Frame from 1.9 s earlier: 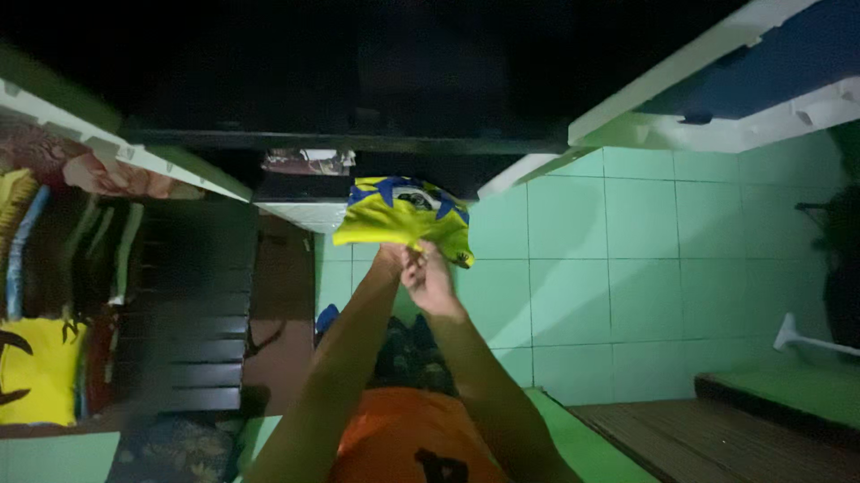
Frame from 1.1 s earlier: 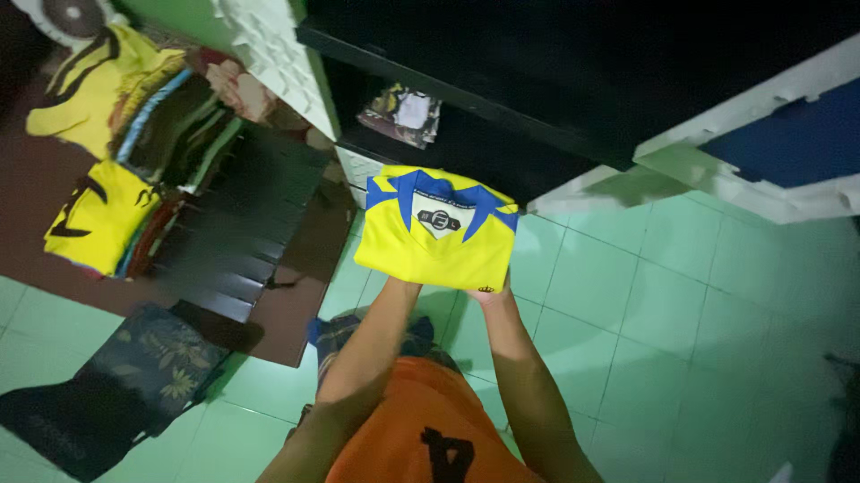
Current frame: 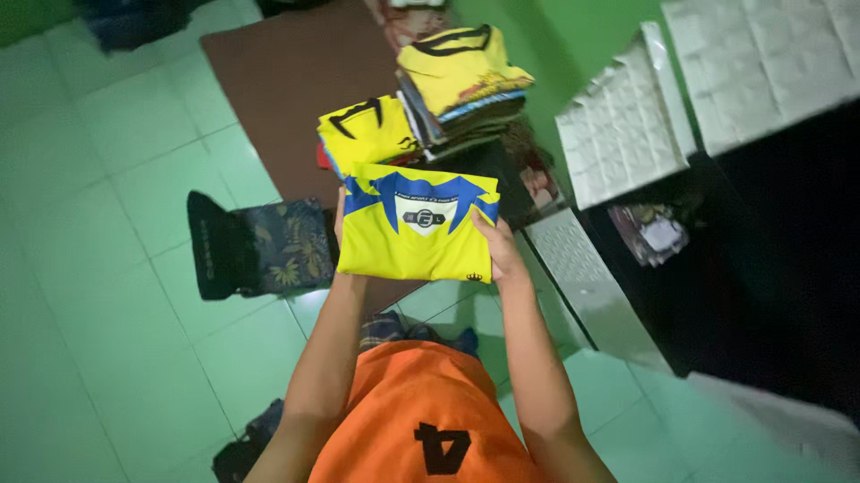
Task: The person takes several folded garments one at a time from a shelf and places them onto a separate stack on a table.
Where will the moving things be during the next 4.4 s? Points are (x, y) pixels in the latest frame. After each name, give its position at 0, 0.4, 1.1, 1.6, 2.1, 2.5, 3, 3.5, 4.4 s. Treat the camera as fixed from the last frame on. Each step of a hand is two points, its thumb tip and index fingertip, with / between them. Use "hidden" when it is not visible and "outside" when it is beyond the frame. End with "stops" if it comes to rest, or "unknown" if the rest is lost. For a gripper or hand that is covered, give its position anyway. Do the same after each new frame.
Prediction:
yellow jersey with blue collar: (419, 225) (411, 202) (407, 182) (403, 178) (386, 173) (373, 133) stops
left hand: (344, 189)/(374, 178) (354, 205)/(364, 190) (354, 185)/(366, 175) (351, 179)/(360, 171) (343, 164)/(344, 157) (336, 132)/(334, 133) (337, 126)/(341, 127) (342, 128)/(333, 124) (380, 141)/(371, 126)
right hand: (476, 212)/(464, 203) (459, 171)/(445, 168) (442, 145)/(424, 154) (438, 142)/(422, 149) (414, 150)/(409, 149) (402, 109)/(406, 105) (400, 105)/(405, 100) (400, 104)/(406, 93) (392, 138)/(398, 124)

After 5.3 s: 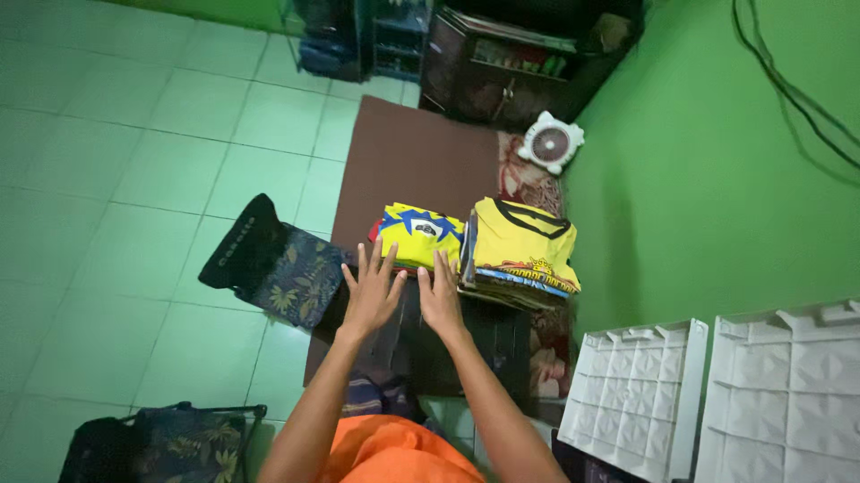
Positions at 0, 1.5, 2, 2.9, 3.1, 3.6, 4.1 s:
left hand: (404, 276)/(392, 244) (21, 457)/outside (119, 392)/(72, 375) (342, 317)/(332, 275) (375, 329)/(379, 285) (469, 416)/(494, 377) outside
right hand: (422, 271)/(438, 251) (48, 403)/(59, 348) (140, 354)/(149, 303) (369, 306)/(398, 276) (400, 328)/(436, 305) (493, 420)/(536, 418) outside

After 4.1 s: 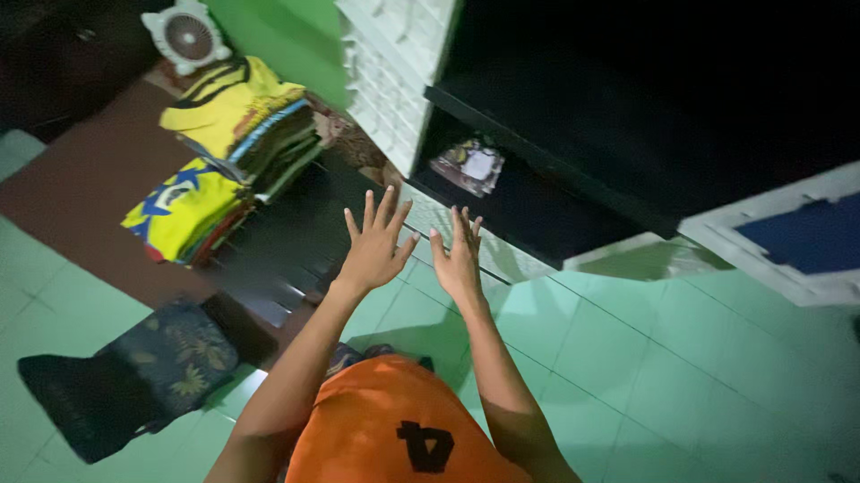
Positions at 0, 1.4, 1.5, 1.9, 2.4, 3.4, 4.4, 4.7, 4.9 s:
black and white patterned shorts: (472, 164) (472, 164) (472, 164) (472, 164) (482, 188) (484, 248) (260, 392) (172, 428) (108, 452)
left hand: (416, 239)/(407, 201) (470, 232)/(471, 199) (470, 233)/(473, 200) (473, 225)/(477, 196) (469, 222)/(472, 195) (467, 257)/(481, 215) (216, 429)/(189, 426) (103, 462)/(55, 466) outside
right hand: (433, 234)/(456, 208) (505, 205)/(526, 186) (500, 201)/(519, 182) (493, 194)/(504, 181) (493, 152)/(500, 139) (491, 255)/(486, 234) (305, 346)/(290, 339) (223, 380)/(208, 370) (164, 399)/(162, 384)

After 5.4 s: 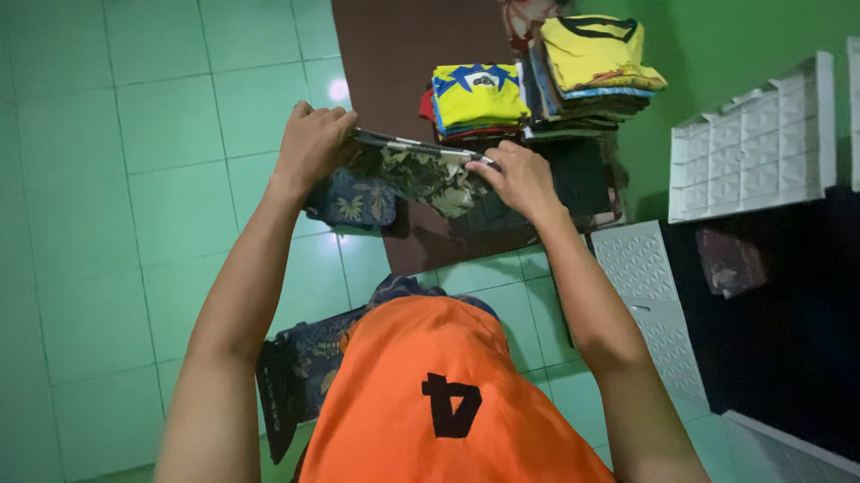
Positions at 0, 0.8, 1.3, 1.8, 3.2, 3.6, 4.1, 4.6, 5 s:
black and white patterned shorts: (419, 173) (385, 162) (374, 195) (356, 179) (345, 154) (355, 164) stops
left hand: (357, 146)/(347, 130) (344, 145)/(323, 137) (335, 163)/(326, 152) (316, 138)/(317, 121) (324, 93)/(317, 59) (353, 57)/(343, 19) (404, 96)/(412, 50) (539, 195)/(576, 163) (642, 292)/(689, 266)
right hand: (470, 168)/(490, 168) (429, 141)/(442, 144) (406, 171)/(414, 173) (385, 147)/(388, 145) (355, 104)/(362, 82) (388, 75)/(402, 50) (459, 109)/(488, 85) (574, 239)/(614, 239) (672, 340)/(717, 343)

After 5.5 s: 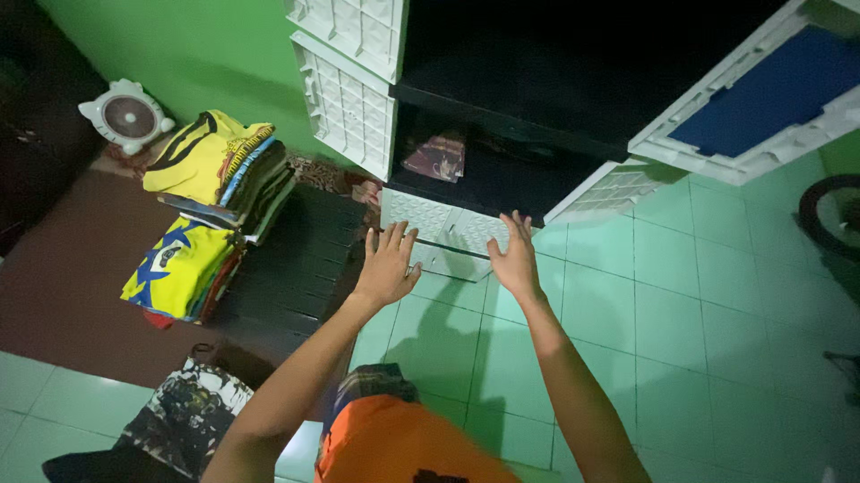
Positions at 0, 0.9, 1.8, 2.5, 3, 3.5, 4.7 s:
blue shorts with yellow stripe: (548, 100) (548, 100) (548, 100) (548, 100) (552, 99) (551, 104) (456, 121)
left hand: (417, 269)/(411, 232) (468, 179)/(469, 149) (536, 143)/(527, 120) (536, 138)/(531, 110) (539, 139)/(536, 110) (539, 143)/(548, 118) (454, 154)/(453, 111)
right hand: (490, 243)/(503, 218) (512, 183)/(525, 165) (547, 129)/(560, 115) (579, 104)/(587, 91) (598, 87)/(604, 76) (597, 96)/(588, 85) (470, 109)/(459, 122)

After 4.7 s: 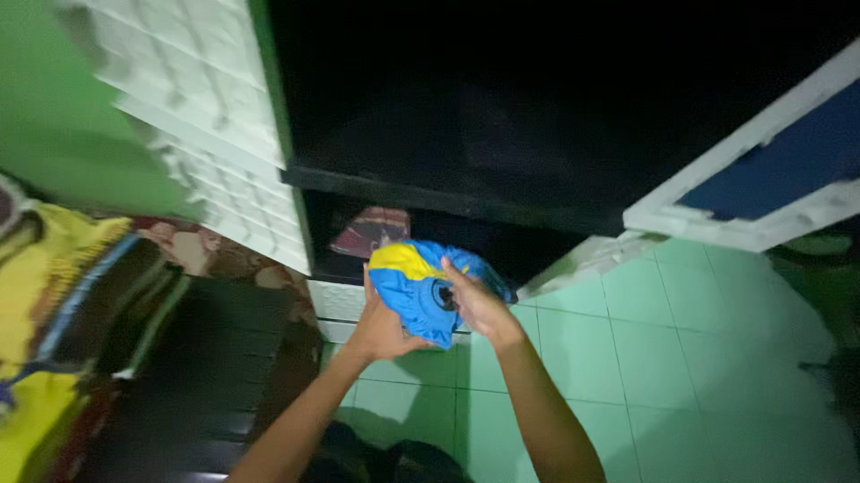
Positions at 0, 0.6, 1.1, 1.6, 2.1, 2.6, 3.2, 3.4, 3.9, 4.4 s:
blue shorts with yellow stripe: (430, 287) (364, 394) outside outside outside outside outside outside outside outside
left hand: (435, 340)/(425, 276) (300, 445)/(288, 478) outside outside outside outside outside outside outside outside
right hand: (445, 263)/(431, 272) (344, 353)/(337, 347) outside outside outside outside outside outside outside outside

